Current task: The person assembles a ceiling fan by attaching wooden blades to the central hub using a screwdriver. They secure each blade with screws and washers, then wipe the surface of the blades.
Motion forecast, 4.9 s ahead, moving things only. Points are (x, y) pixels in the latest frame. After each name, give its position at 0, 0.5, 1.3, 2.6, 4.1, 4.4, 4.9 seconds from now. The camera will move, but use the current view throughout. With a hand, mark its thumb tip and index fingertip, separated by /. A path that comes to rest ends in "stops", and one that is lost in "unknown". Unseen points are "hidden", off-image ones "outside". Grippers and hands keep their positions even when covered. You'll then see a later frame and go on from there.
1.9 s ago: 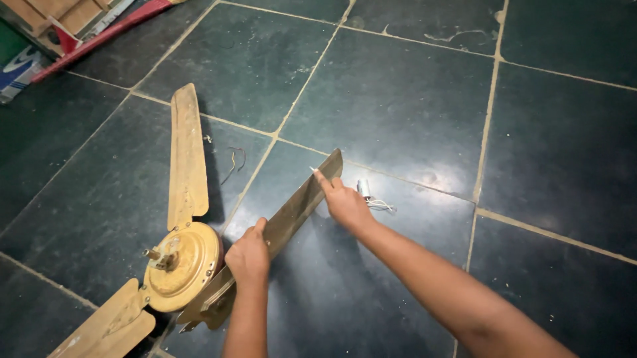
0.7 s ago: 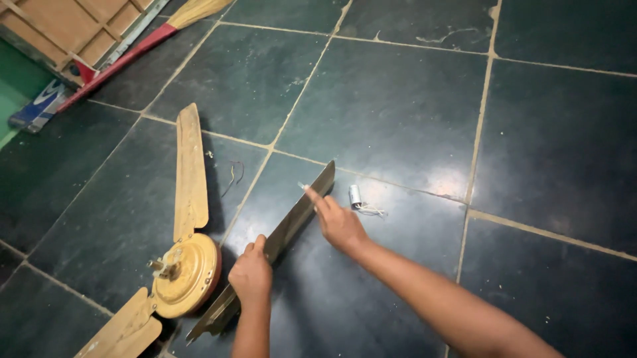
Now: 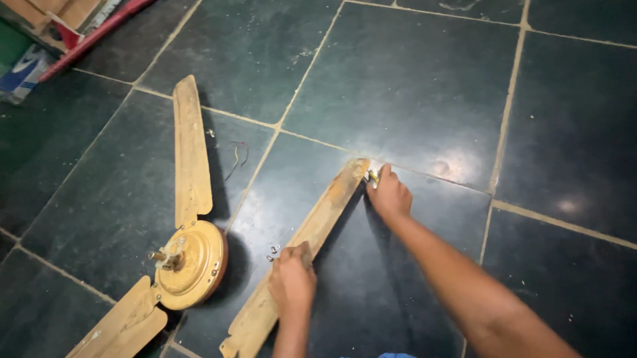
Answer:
detached tan fan blade: (302, 249) (292, 260) (289, 264) (287, 259) (285, 255) (289, 252) (291, 250)
small metal scraper: (371, 177) (368, 197) (295, 244) hidden (264, 284) hidden hidden
left hand: (306, 264)/(304, 243) (305, 288)/(287, 260) (283, 333)/(256, 297) (280, 337)/(249, 300) (281, 335)/(246, 299) (281, 336)/(247, 297) (285, 334)/(250, 293)
right hand: (369, 185)/(385, 176) (375, 193)/(376, 181) (320, 262)/(303, 242) (299, 271)/(285, 249) (288, 302)/(268, 278) (297, 283)/(279, 258) (299, 269)/(289, 244)

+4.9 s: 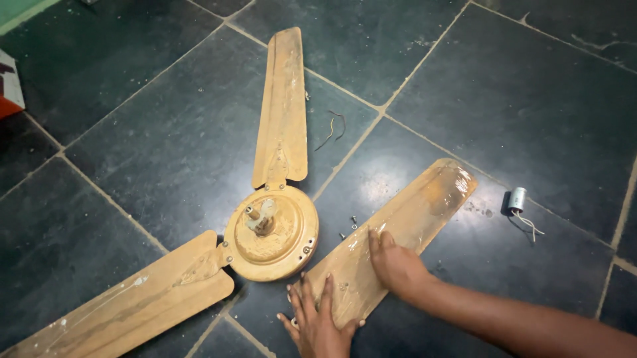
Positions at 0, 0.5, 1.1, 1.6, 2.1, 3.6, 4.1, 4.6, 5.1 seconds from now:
right hand: (385, 262)/(377, 232) (382, 267)/(371, 237) (384, 269)/(373, 233) (379, 266)/(368, 235) (387, 249)/(379, 221) (381, 268)/(369, 236) (380, 272)/(365, 240) (381, 274)/(368, 242) (384, 268)/(373, 237)

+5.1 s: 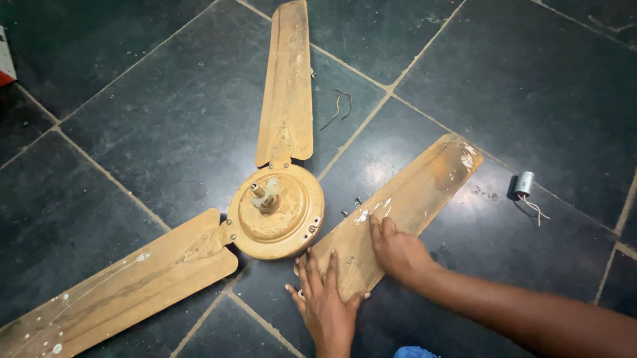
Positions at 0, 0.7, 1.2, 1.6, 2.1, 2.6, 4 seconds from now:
detached tan fan blade: (394, 218) (394, 218) (392, 216) (389, 216) (393, 227) (405, 221) (403, 145)
small metal scraper: hidden hidden hidden hidden (427, 229) (482, 220) (507, 93)
left hand: (365, 297)/(332, 248) (363, 298)/(332, 249) (364, 298)/(331, 249) (361, 296)/(330, 248) (346, 289)/(311, 247) (341, 274)/(335, 252) (321, 244)/(322, 233)
right hand: (386, 247)/(376, 217) (383, 249)/(375, 219) (386, 258)/(365, 231) (384, 261)/(360, 237) (454, 251)/(432, 224) (505, 247)/(486, 220) (583, 133)/(528, 86)

